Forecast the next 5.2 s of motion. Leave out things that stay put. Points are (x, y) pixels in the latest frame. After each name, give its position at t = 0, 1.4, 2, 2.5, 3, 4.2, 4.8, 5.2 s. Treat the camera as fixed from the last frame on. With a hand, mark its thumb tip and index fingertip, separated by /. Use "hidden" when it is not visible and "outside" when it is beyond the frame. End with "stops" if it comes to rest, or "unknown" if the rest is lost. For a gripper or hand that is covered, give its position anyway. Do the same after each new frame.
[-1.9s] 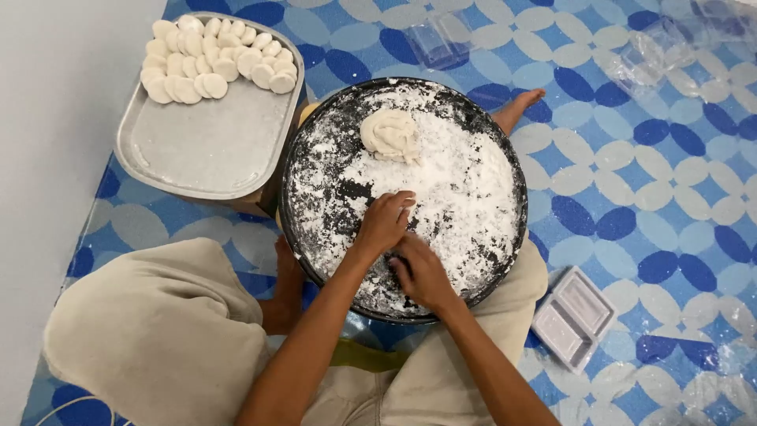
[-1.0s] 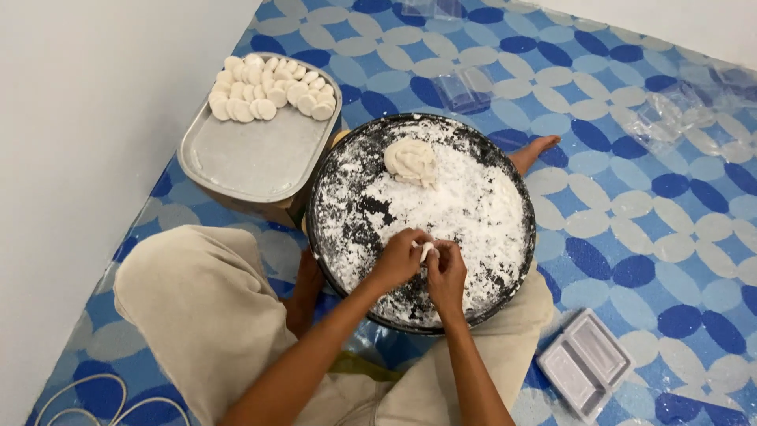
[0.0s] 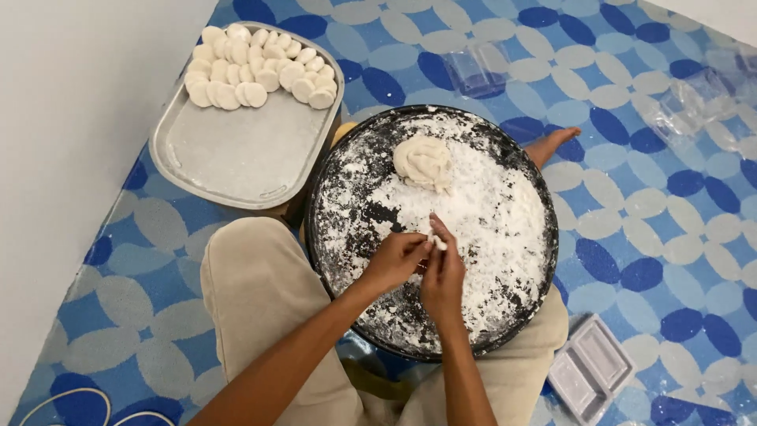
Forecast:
small white dough piece: (435, 241) (425, 243) (428, 247) (427, 246) (416, 219) (408, 208) (410, 214) (416, 221)
left hand: (427, 248)/(432, 245) (434, 249)/(435, 240) (432, 267)/(440, 255) (423, 236)/(429, 251) (428, 220)/(436, 228) (409, 219)/(414, 199) (416, 215)/(427, 217) (421, 229)/(432, 217)
right hand: (430, 250)/(431, 225) (418, 262)/(446, 218) (425, 255)/(434, 219) (418, 258)/(430, 215) (416, 256)/(446, 191) (401, 231)/(418, 188) (419, 235)/(419, 196) (422, 241)/(421, 198)

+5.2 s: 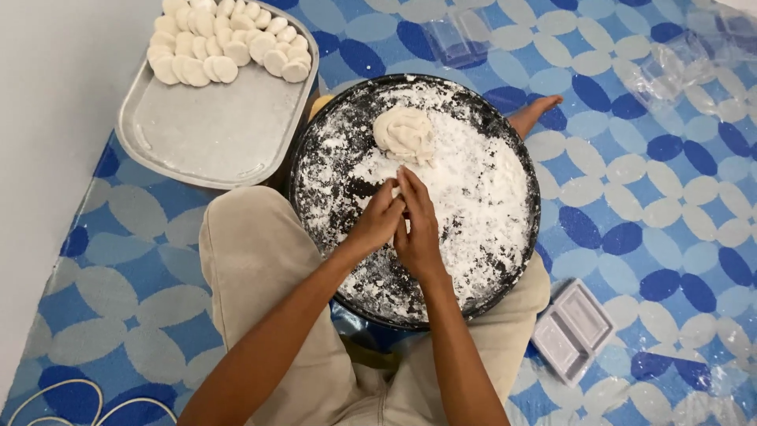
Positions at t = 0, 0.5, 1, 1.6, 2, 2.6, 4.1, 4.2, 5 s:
small white dough piece: (396, 193) (403, 203) (409, 203) (411, 206) (426, 205) (406, 204) (426, 218) (428, 221) (420, 210)
left hand: (402, 201)/(413, 189) (420, 217)/(412, 207) (401, 199)/(413, 193) (406, 201)/(420, 212) (428, 220)/(428, 220) (403, 204)/(411, 219) (419, 227)/(418, 183) (425, 229)/(422, 186) (425, 218)/(432, 215)
right hand: (403, 213)/(400, 168) (396, 228)/(415, 172) (403, 213)/(408, 177) (406, 221)/(409, 177) (420, 209)/(430, 184) (410, 220)/(414, 175) (413, 214)/(419, 201) (415, 216)/(419, 208) (423, 217)/(424, 199)

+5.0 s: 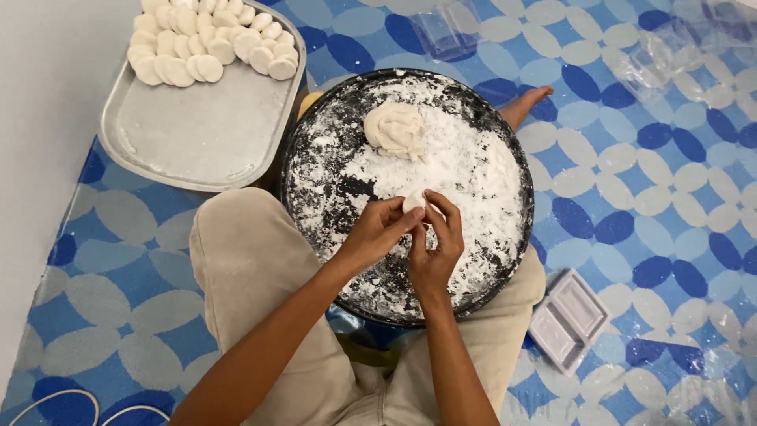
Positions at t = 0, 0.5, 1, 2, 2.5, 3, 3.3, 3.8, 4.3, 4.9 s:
small white dough piece: (414, 207) (417, 211) (421, 214) (418, 217) (431, 225) (427, 225) stops
left hand: (420, 215)/(427, 212) (421, 224)/(427, 222) (428, 218)/(430, 217) (419, 205)/(428, 209) (427, 241)/(428, 237) (423, 236)/(427, 234) (418, 212)/(421, 228) (423, 237)/(425, 229) (426, 237)/(431, 229) (430, 230)/(434, 218)
right hand: (418, 214)/(418, 196) (411, 210)/(413, 187) (419, 208)/(416, 196) (399, 217)/(410, 193) (394, 219)/(420, 173) (393, 226)/(415, 185) (401, 216)/(418, 175) (390, 221)/(423, 172) (401, 220)/(415, 187) (397, 223)/(429, 170)

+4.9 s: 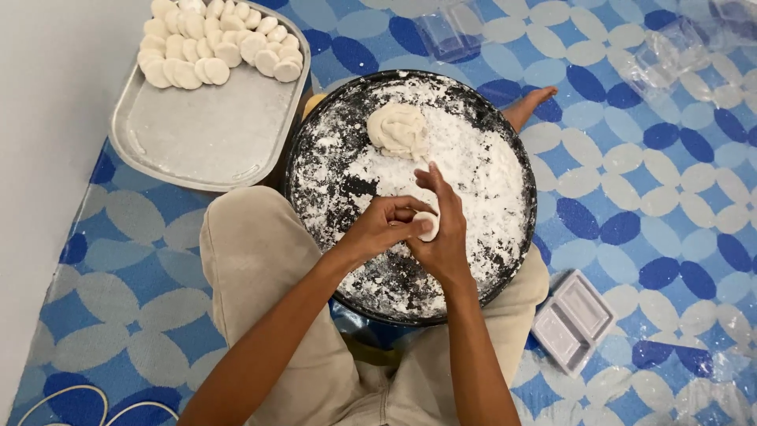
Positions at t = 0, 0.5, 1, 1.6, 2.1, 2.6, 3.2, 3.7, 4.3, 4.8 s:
left hand: (431, 226)/(435, 215) (430, 217)/(428, 222) (426, 221)/(429, 218) (424, 216)/(428, 212) (430, 216)/(437, 217) (422, 209)/(434, 209) (421, 230)/(426, 219) (410, 212)/(420, 221) (422, 240)/(427, 228) (420, 227)/(429, 223)
right hand: (397, 219)/(429, 167) (410, 209)/(425, 174) (406, 212)/(438, 164) (406, 214)/(416, 178) (406, 209)/(421, 171) (401, 211)/(416, 175) (402, 220)/(434, 162) (404, 210)/(412, 181) (396, 222)/(417, 177) (395, 219)/(420, 174)

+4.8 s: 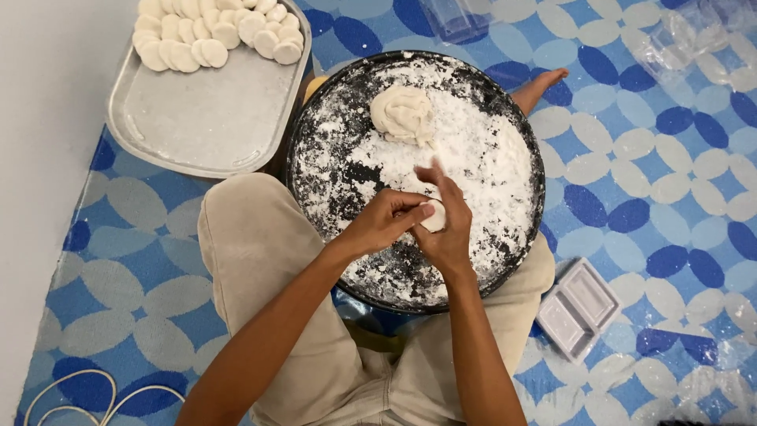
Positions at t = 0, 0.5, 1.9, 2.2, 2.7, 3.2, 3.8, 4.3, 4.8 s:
left hand: (427, 216)/(437, 212) (429, 218)/(435, 215) (434, 231)/(438, 218) (426, 226)/(429, 224) (427, 209)/(435, 209) (435, 220)/(440, 215) (430, 225)/(436, 213) (434, 232)/(437, 220) (426, 219)/(435, 213)
right hand: (401, 207)/(428, 161) (405, 208)/(420, 172) (400, 220)/(411, 178) (396, 220)/(455, 158) (402, 209)/(424, 165) (401, 210)/(423, 171) (396, 213)/(420, 170) (398, 219)/(418, 173) (397, 221)/(429, 164)

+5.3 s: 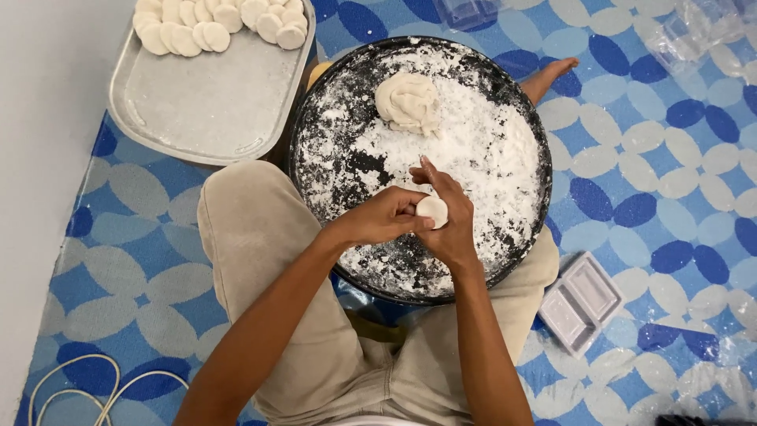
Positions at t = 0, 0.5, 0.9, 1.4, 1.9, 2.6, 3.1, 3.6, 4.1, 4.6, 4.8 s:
left hand: (432, 223)/(447, 209) (435, 228)/(444, 212) (439, 222)/(449, 215) (429, 204)/(436, 208) (436, 219)/(440, 206) (433, 215)/(440, 210) (428, 206)/(435, 193) (419, 198)/(431, 205) (433, 202)/(448, 182) (427, 215)/(436, 210) (422, 217)/(430, 205)

